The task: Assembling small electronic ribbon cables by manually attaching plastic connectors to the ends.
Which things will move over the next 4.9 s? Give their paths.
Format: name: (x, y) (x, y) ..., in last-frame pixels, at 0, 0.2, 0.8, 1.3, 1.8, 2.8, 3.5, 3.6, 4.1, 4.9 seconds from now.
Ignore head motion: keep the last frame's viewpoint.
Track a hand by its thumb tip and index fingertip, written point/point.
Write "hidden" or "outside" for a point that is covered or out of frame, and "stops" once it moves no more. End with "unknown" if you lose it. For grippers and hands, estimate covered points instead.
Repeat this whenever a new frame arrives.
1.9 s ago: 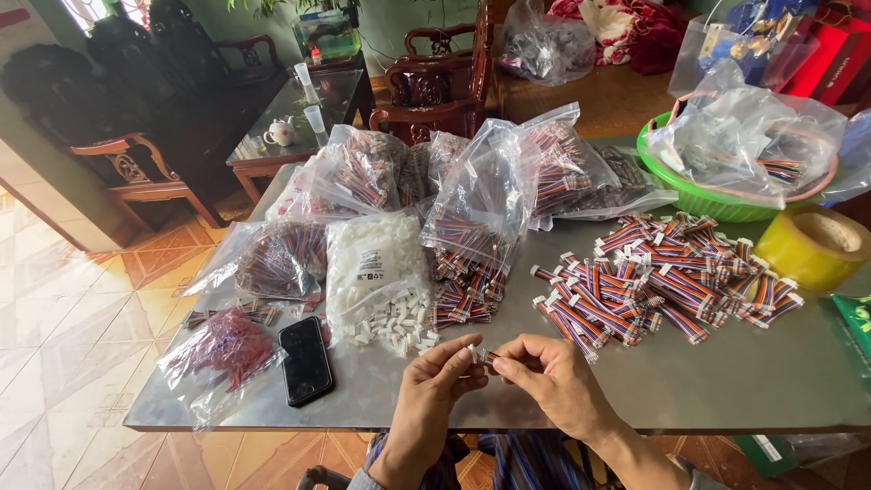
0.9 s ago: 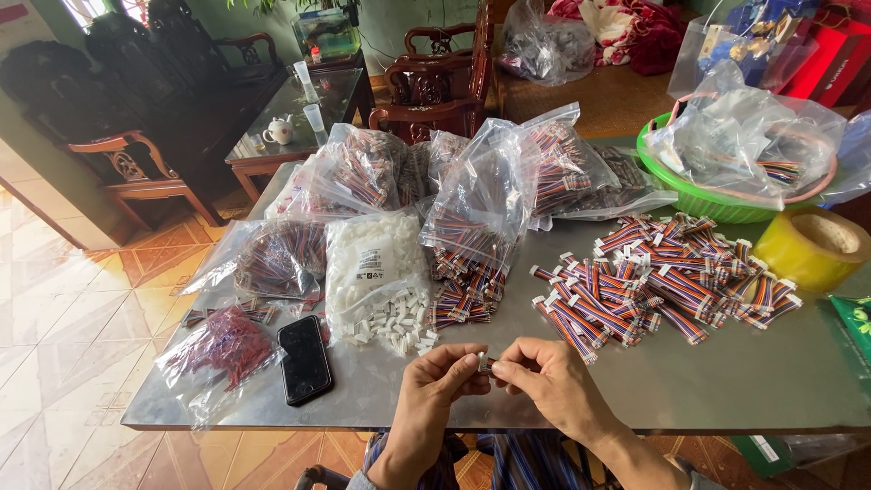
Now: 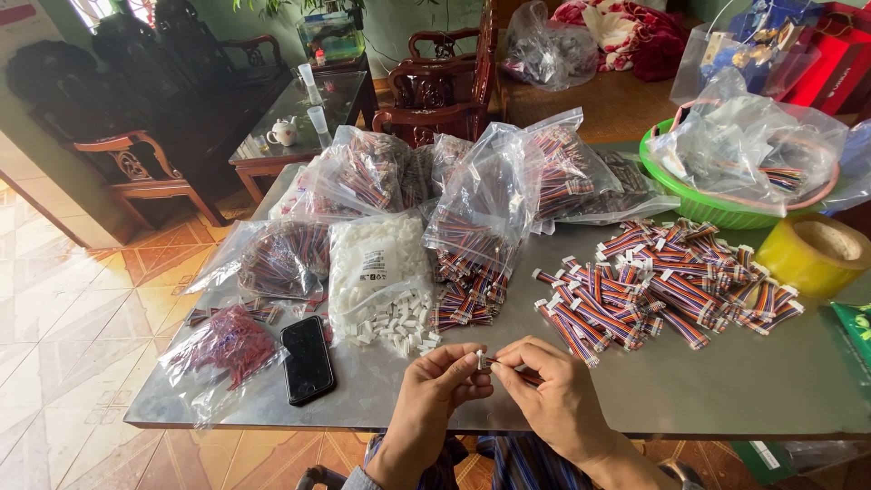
left hand: (476, 356)/(485, 351) (476, 359)/(486, 352) (482, 373)/(490, 359) (479, 375)/(489, 364) (481, 374)/(488, 365) (479, 372)/(487, 365) stops
right hand: (496, 366)/(498, 372) (497, 366)/(498, 380) (499, 374)/(507, 393) (501, 377)/(515, 394) (492, 377)/(493, 385) (487, 384)/(490, 395) stops

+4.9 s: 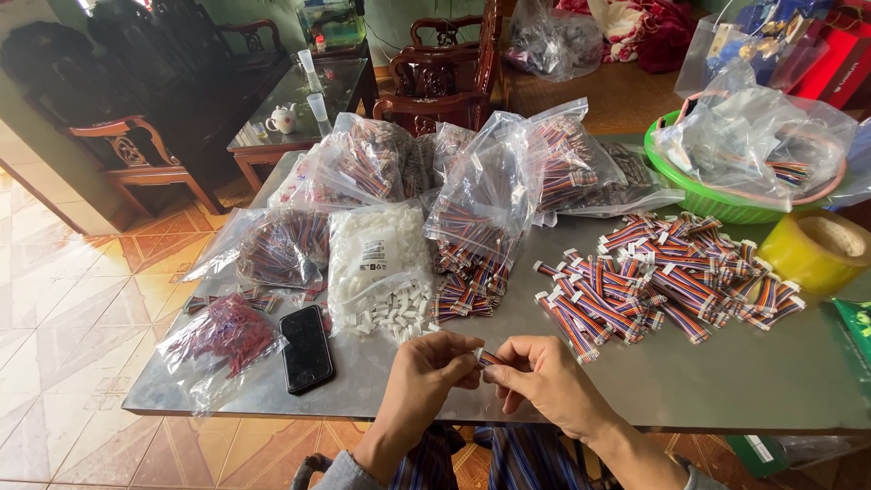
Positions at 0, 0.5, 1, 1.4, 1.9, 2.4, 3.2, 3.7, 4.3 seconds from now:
multicolored ribbon cable: (494, 361) (491, 364) (487, 362) (486, 364) (480, 364) (482, 365) (479, 365) (479, 362) (519, 341)
white plastic connector: (479, 355) (479, 359) (477, 361) (475, 361) (472, 362) hidden hidden hidden (505, 332)
left hand: (476, 357)/(485, 348) (478, 360)/(484, 351) (475, 363)/(485, 355) (473, 362)/(481, 355) (468, 354)/(482, 362) (480, 359)/(482, 376) (469, 352)/(467, 374) (470, 349)/(466, 373) (453, 288)/(458, 304)
right hand: (484, 371)/(490, 382) (486, 362)/(490, 372) (486, 365)/(486, 375) (485, 368)/(487, 380) (482, 367)/(484, 381) (483, 368)/(482, 380) (474, 371)/(481, 385) (478, 371)/(496, 391) (508, 339)/(517, 362)

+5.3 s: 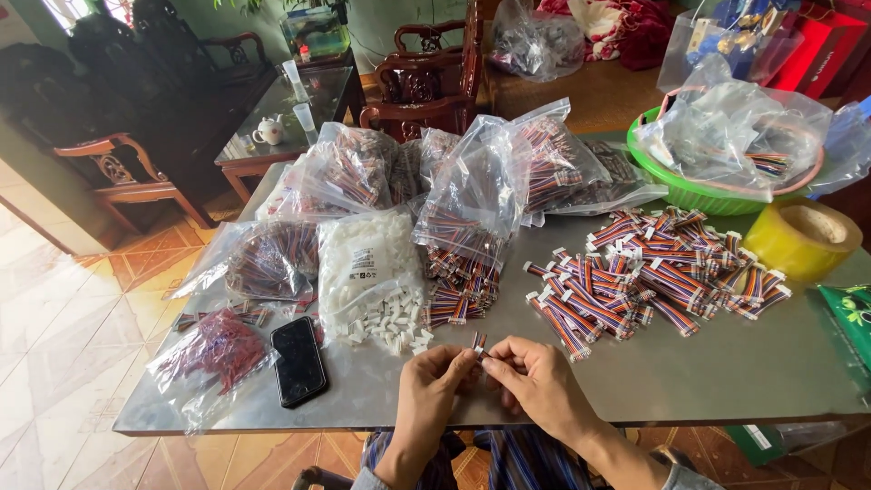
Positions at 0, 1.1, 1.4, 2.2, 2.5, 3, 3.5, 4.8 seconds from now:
multicolored ribbon cable: (490, 357) (518, 306) stops
multicolored ribbon cable: (478, 343) (479, 347) (484, 360) (484, 400) (466, 386) (492, 361) stops
left hand: (475, 352)/(482, 362) (478, 376)/(460, 372) (482, 390)/(459, 381) (483, 376)/(481, 382) (461, 366)/(463, 379) (432, 356)/(414, 351) (457, 371)/(461, 366) (464, 351)/(476, 341)
right hand: (485, 362)/(489, 377) (477, 377)/(474, 366) (475, 371)/(477, 369) (474, 392)/(488, 404) (462, 386)/(454, 385) (488, 364)/(487, 374) (479, 361)/(473, 365) (483, 360)/(485, 375)

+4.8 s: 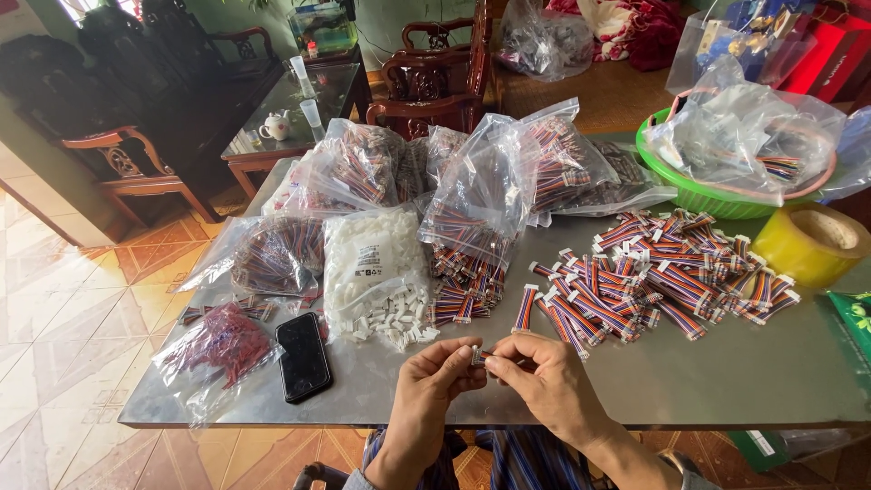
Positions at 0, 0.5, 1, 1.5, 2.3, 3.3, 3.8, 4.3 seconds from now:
multicolored ribbon cable: (493, 357) (497, 359) (489, 362) (489, 364) (481, 366) (484, 365) (525, 324) (547, 317)
white plastic connector: (475, 355) (480, 359) (477, 361) (476, 363) (473, 364) (496, 333) (506, 321) (524, 307)
left hand: (469, 350)/(481, 341) (476, 364)/(485, 347) (475, 363)/(483, 354) (474, 364)/(484, 352) (470, 356)/(476, 371) (475, 360)/(475, 380) (484, 326)/(459, 309) (430, 295)/(433, 282)
right hand: (488, 360)/(490, 375) (493, 362)/(498, 381) (488, 369)/(486, 377) (485, 374)/(493, 386) (479, 371)/(480, 377) (479, 371)/(480, 385) (516, 332)/(521, 315) (531, 324)/(540, 308)

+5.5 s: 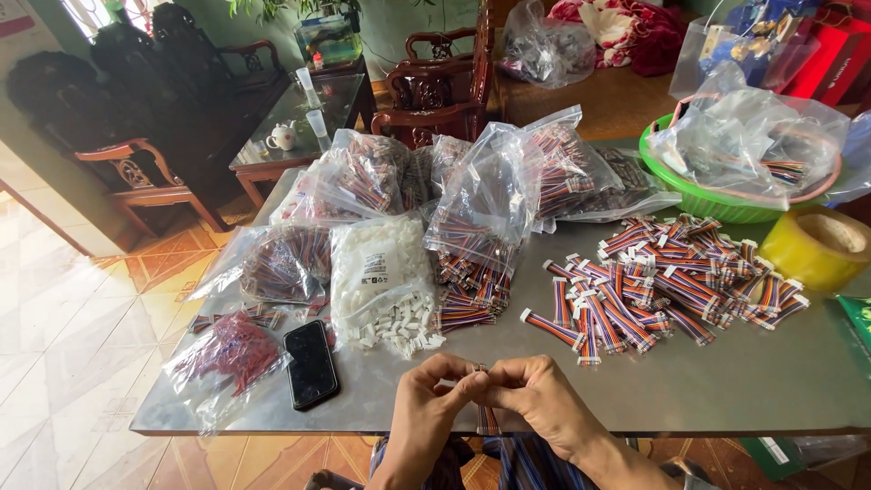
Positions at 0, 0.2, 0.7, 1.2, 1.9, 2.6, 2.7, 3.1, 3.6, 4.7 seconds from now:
multicolored ribbon cable: (486, 400) (486, 402) (479, 387) (483, 368) (501, 352) stops
left hand: (486, 375)/(482, 379) (487, 379)/(483, 382) (475, 369)/(472, 379) (476, 371)/(473, 363) (454, 353)/(460, 349) (472, 346)/(482, 333) (472, 347)/(483, 336) (475, 348)/(489, 339) (475, 353)/(489, 344) (473, 367)/(474, 359)
right hand: (471, 390)/(471, 396) (471, 397)/(472, 400) (471, 384)/(480, 400) (481, 375)/(478, 384) (498, 353)/(501, 367) (495, 357)/(489, 365) (495, 356)/(491, 365) (498, 357)/(497, 370) (495, 359)/(496, 379) (496, 358)/(492, 366)

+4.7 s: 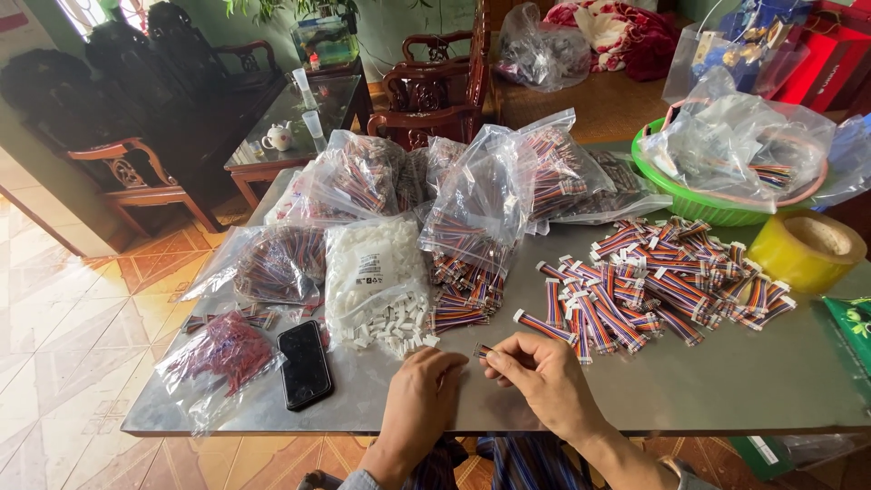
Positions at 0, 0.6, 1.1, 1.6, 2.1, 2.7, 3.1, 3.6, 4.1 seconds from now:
multicolored ribbon cable: (494, 355) (481, 367) (495, 364) (491, 358) (493, 361) (495, 364) (494, 363) (493, 369) (490, 370)
white plastic connector: hidden hidden hidden (459, 352) (469, 356) (474, 360) (471, 360) (477, 366) (475, 369)
right hand: (488, 357)/(483, 365) (473, 372)/(476, 388) (487, 365)/(488, 378) (489, 359)/(486, 373) (485, 364)/(480, 370) (486, 364)/(493, 385) (487, 366)/(491, 381) (488, 369)/(496, 387) (486, 368)/(487, 384)

